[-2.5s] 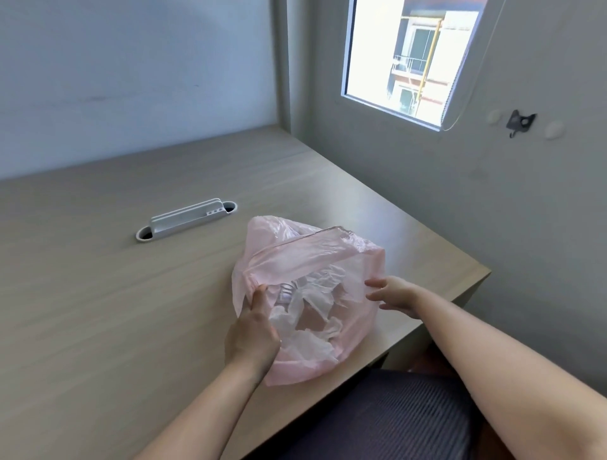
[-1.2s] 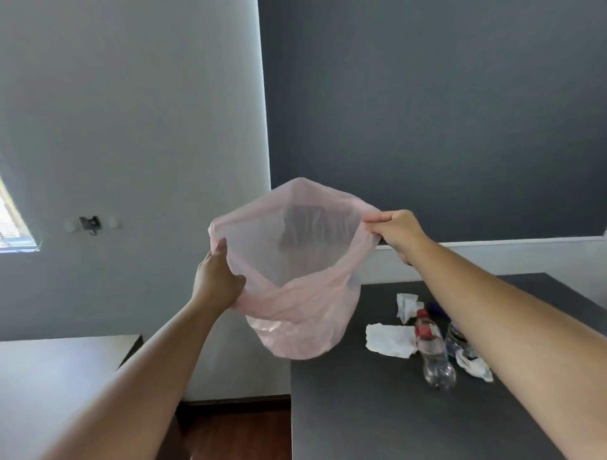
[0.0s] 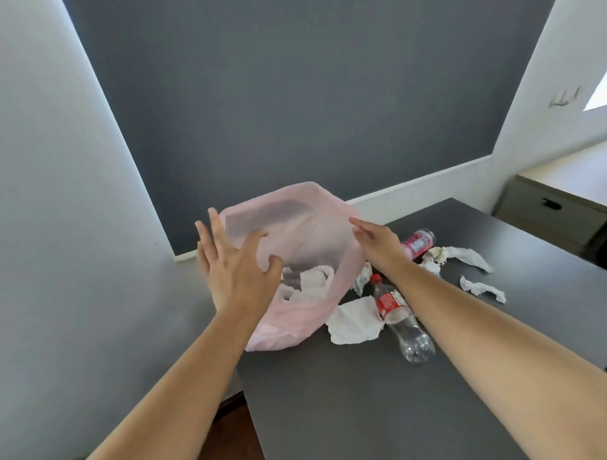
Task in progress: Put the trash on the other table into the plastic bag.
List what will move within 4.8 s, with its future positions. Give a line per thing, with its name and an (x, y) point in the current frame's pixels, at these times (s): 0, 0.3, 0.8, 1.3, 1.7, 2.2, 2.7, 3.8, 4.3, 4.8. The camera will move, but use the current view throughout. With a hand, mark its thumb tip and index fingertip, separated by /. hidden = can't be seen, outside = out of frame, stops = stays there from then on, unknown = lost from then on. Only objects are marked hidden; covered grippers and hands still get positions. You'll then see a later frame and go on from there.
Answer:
pink plastic bag: (289, 266) (324, 283) (318, 303) (318, 303) (318, 308) (308, 300) (296, 289) (305, 294) (308, 294) (333, 300)
flat white tissue: (355, 321) (358, 322) (363, 325) (389, 326) (325, 308) hidden hidden hidden hidden hidden
clear bottle with red label and cap: (401, 320) (401, 320) (401, 323) (453, 292) (376, 282) (292, 292) (286, 291) (286, 291) (286, 291) hidden
small white tissue: (362, 278) (362, 278) (362, 278) (362, 278) (362, 278) (362, 278) (362, 278) (358, 280) (345, 238) hidden
left hand: (272, 255)/(267, 234) (396, 346)/(396, 326) (355, 336)/(350, 319) (383, 313)/(374, 312) (306, 268)/(316, 259) (254, 263)/(261, 231) (231, 247)/(235, 204) (259, 253)/(270, 208) (283, 252)/(292, 205) (325, 255)/(332, 205)
right hand: (355, 226)/(348, 217) (404, 299)/(398, 293) (395, 342)/(417, 305) (445, 289)/(467, 289) (378, 279)/(385, 273) (290, 312)/(310, 284) (350, 279)/(362, 249) (365, 295)/(364, 295) (352, 225)/(347, 231) (410, 249)/(401, 230)

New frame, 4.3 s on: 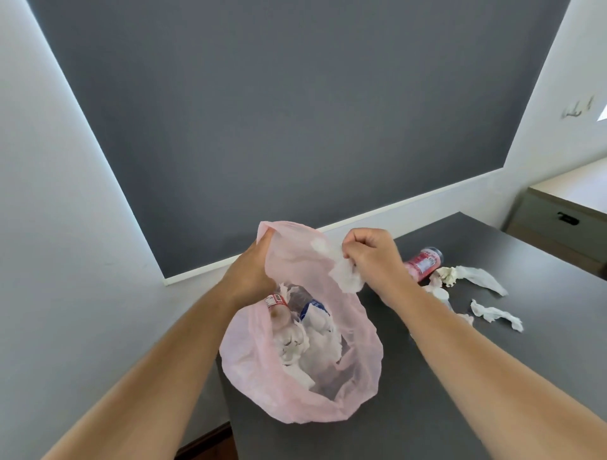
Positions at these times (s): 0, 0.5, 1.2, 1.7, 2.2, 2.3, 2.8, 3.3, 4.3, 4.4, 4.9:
pink plastic bag: (302, 327) (325, 336) (329, 326) (321, 329) (332, 341) (331, 340) (328, 337) (315, 347) (342, 309) (356, 309) (419, 328)
small water bottle with white cap: (440, 300) (440, 300) (452, 276) (333, 302) (356, 300) stops
bunch of crumpled white tissues: (455, 339) (455, 339) (455, 339) (455, 339) (446, 332) (446, 332) (435, 338) hidden hidden hidden hidden
left hand: (274, 281)/(284, 228) (319, 286)/(327, 230) (325, 273)/(335, 220) (317, 288)/(340, 233) (338, 287)/(347, 238) (339, 286)/(348, 236) (333, 283)/(343, 235) (314, 285)/(316, 233) (260, 272)/(271, 215) (267, 281)/(276, 221) (367, 341)/(349, 253)
right hand: (349, 252)/(343, 261) (414, 275)/(404, 253) (462, 223)/(450, 229) (344, 317)/(337, 301) (449, 315)/(436, 292) (455, 344)/(446, 300) (444, 336)/(436, 338) (313, 332)/(305, 317) (457, 269)/(436, 263) (488, 259)/(459, 254) (566, 264)/(535, 243)

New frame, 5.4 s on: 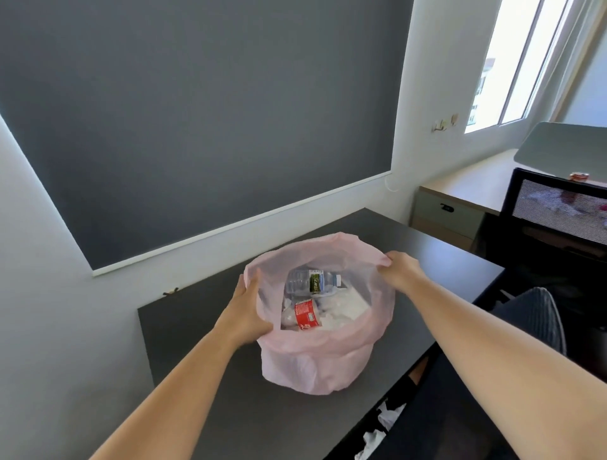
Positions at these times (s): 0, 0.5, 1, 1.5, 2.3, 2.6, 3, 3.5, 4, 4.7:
pink plastic bag: (321, 313) (330, 296) stops
twisted white tissue strip: (375, 278) (375, 278) (375, 278) (375, 278) (369, 280) (388, 286) (338, 248) hidden hidden hidden
long white tissue: (369, 254) (369, 254) (369, 254) (369, 254) (367, 252) (364, 258) (333, 227) hidden hidden hidden
crumpled yellowish tissue: (341, 255) (341, 255) (341, 255) (341, 255) (341, 255) (341, 255) (341, 255) (341, 255) (337, 259) (342, 220)
pink-labelled bottle with blue cap: (318, 251) (318, 251) (318, 251) (318, 251) (318, 251) (318, 251) (318, 251) (318, 251) (315, 252) (335, 198)
left hand: (272, 324)/(258, 263) (345, 263)/(340, 233) (424, 259)/(416, 242) (410, 255)/(397, 240) (387, 278)/(368, 267) (388, 275)/(386, 276) (343, 242)/(347, 241) (340, 237)/(330, 230) (354, 258)/(340, 253) (352, 219)/(343, 217)
right hand: (384, 264)/(381, 268) (447, 233)/(447, 233) (516, 237)/(512, 239) (443, 241)/(437, 245) (378, 253)/(365, 251) (374, 256)/(370, 262) (339, 226)/(338, 227) (330, 218)/(328, 219) (333, 248)/(316, 239) (354, 201)/(338, 195)

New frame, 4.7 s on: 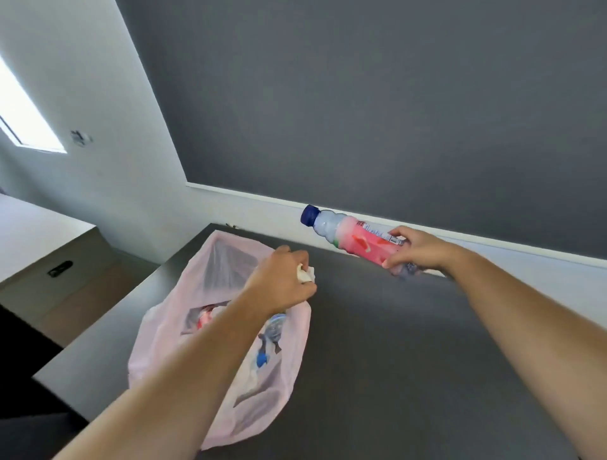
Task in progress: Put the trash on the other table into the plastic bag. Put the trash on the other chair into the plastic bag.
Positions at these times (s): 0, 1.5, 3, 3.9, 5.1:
pink plastic bag: (220, 337) (238, 312) (314, 264) (316, 277) (316, 277)
pink-labelled bottle with blue cap: (360, 240) (292, 302) stops
left hand: (312, 284)/(307, 271) (124, 329)/(126, 280) (8, 440)/outside outside outside
right hand: (382, 266)/(383, 239) (303, 284)/(295, 266) (189, 412)/(185, 396) outside outside

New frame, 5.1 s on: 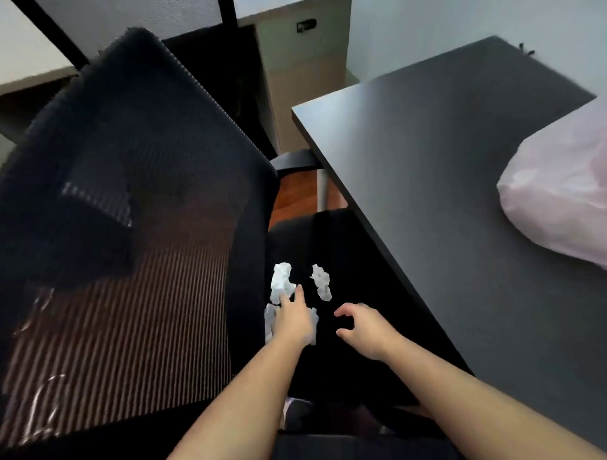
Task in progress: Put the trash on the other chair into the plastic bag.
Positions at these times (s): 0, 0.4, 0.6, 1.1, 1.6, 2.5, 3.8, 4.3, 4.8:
black mesh office chair: (190, 266) (190, 266) (190, 266) (190, 266) (190, 266) (190, 266) (230, 273) (336, 327) (350, 324)
large white tissue: (281, 289) (279, 284) (277, 288) (288, 270) (386, 70) outside hidden hidden hidden
bunch of small white tissues: (319, 299) (315, 303) (316, 292) (318, 281) (495, 68) outside hidden hidden hidden
left hand: (305, 322)/(298, 282) (289, 318)/(285, 292) (286, 309)/(286, 301) (290, 292)/(293, 295) (377, 110)/(382, 112) outside (163, 211)/(197, 195) (377, 289)/(341, 295) (405, 251)/(354, 271)
right hand: (338, 330)/(334, 311) (312, 326)/(313, 318) (322, 298)/(322, 294) (330, 288)/(331, 283) (528, 84)/(521, 84) outside (44, 451)/(89, 314) outside (445, 442)/(458, 424)

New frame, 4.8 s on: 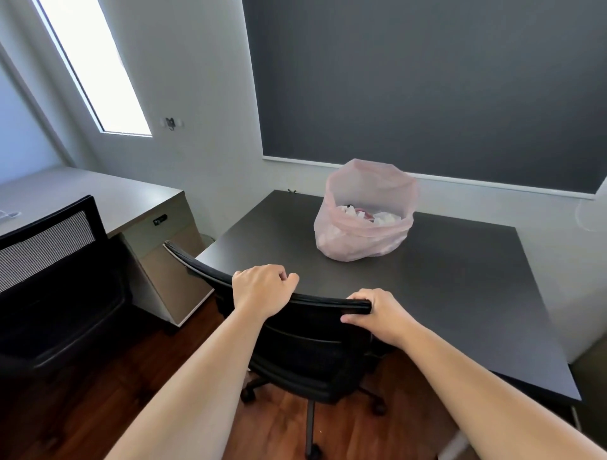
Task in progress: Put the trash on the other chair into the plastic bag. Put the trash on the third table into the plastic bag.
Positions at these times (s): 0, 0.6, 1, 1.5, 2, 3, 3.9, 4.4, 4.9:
pink plastic bag: (365, 211) (365, 211) (365, 211) (366, 209) (431, 199) hidden hidden hidden hidden
left hand: (288, 271)/(278, 290) (315, 247)/(314, 243) (358, 204)/(343, 190) (336, 217)/(331, 209) (396, 176)/(394, 167) outside unknown
right hand: (341, 320)/(341, 313) (378, 244)/(386, 255) (411, 200)/(408, 202) (413, 207)/(406, 192) (511, 183)/(510, 161) unknown

